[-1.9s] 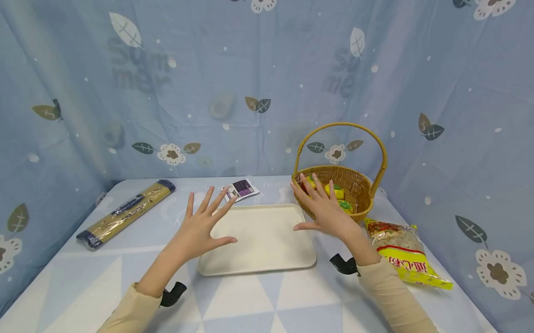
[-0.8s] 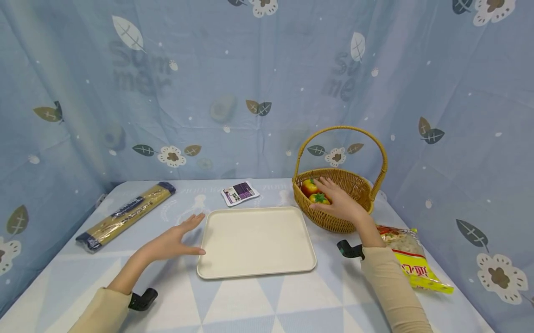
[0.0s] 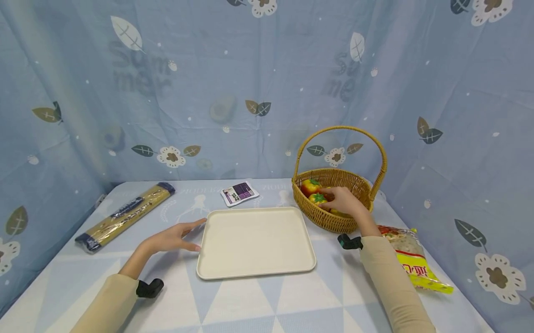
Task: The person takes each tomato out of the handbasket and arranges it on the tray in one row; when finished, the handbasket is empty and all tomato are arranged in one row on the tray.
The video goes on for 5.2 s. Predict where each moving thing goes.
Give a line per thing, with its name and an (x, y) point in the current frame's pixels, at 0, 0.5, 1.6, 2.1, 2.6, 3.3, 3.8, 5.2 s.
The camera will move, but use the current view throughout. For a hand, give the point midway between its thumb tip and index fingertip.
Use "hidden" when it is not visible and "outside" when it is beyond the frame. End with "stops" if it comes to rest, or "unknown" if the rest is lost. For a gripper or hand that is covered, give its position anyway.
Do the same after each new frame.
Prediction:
red-yellow tomato: (318, 201) (318, 201) (319, 201) (318, 201) (319, 201) (318, 201) (322, 197) (299, 196)
right hand: (317, 199) (317, 200) (317, 201) (317, 201) (317, 201) (315, 200) (319, 193) (295, 193)

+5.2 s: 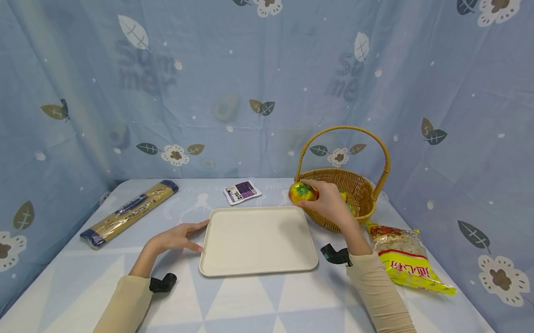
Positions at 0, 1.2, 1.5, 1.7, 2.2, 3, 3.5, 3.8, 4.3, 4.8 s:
red-yellow tomato: (302, 194) (266, 206) (257, 210) (249, 214) (234, 222) (221, 231) stops
right hand: (297, 192) (261, 206) (251, 211) (244, 214) (229, 221) (215, 230) (212, 232) (213, 230) stops

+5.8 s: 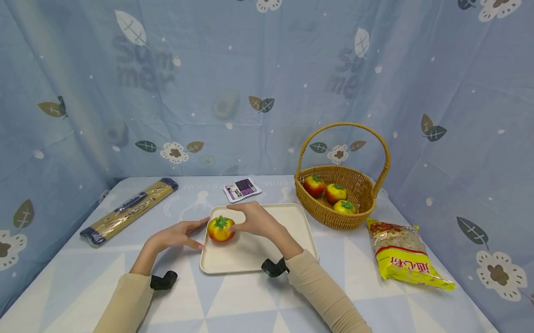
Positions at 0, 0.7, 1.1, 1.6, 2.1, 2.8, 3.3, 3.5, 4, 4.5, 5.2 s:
right hand: (225, 219) (241, 204) (250, 198) (262, 192) (277, 186) (291, 183) (304, 175) (308, 174) (318, 176) (330, 181) (335, 186)

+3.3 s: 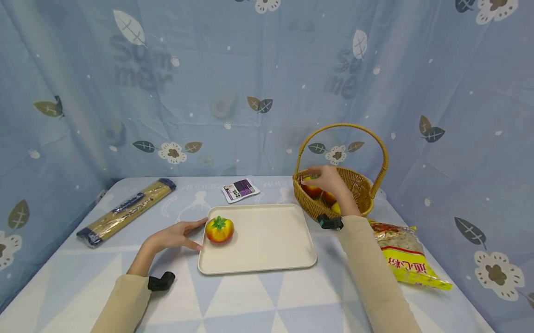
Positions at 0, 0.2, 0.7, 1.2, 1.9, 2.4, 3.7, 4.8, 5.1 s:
red-yellow tomato: (330, 197) (330, 197) (330, 197) (330, 197) (333, 195) (334, 194) (337, 190) stops
right hand: (302, 176) (306, 174) (316, 176) (329, 182) (334, 186) (332, 188) (334, 185) (334, 181) (332, 185)

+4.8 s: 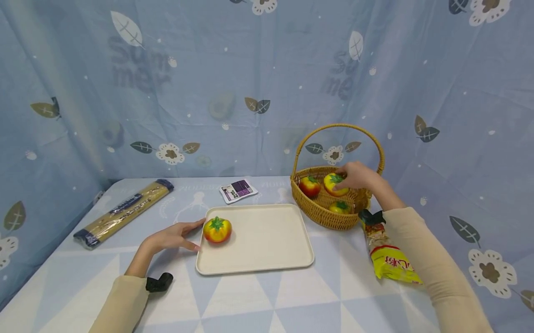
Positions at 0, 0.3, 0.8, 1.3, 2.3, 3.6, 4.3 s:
red-yellow tomato: (335, 184) (334, 188) (324, 192) (309, 200) (286, 212) (256, 220) (247, 226)
right hand: (332, 181) (329, 185) (320, 191) (305, 197) (282, 210) (252, 219) (243, 224)

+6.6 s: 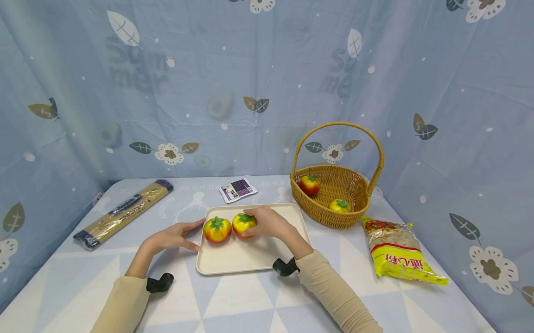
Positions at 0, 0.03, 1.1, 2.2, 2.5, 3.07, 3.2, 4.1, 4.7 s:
right hand: (241, 223) (241, 223) (246, 215) (262, 203) (268, 198) (280, 190) (282, 187) (300, 172) (309, 165)

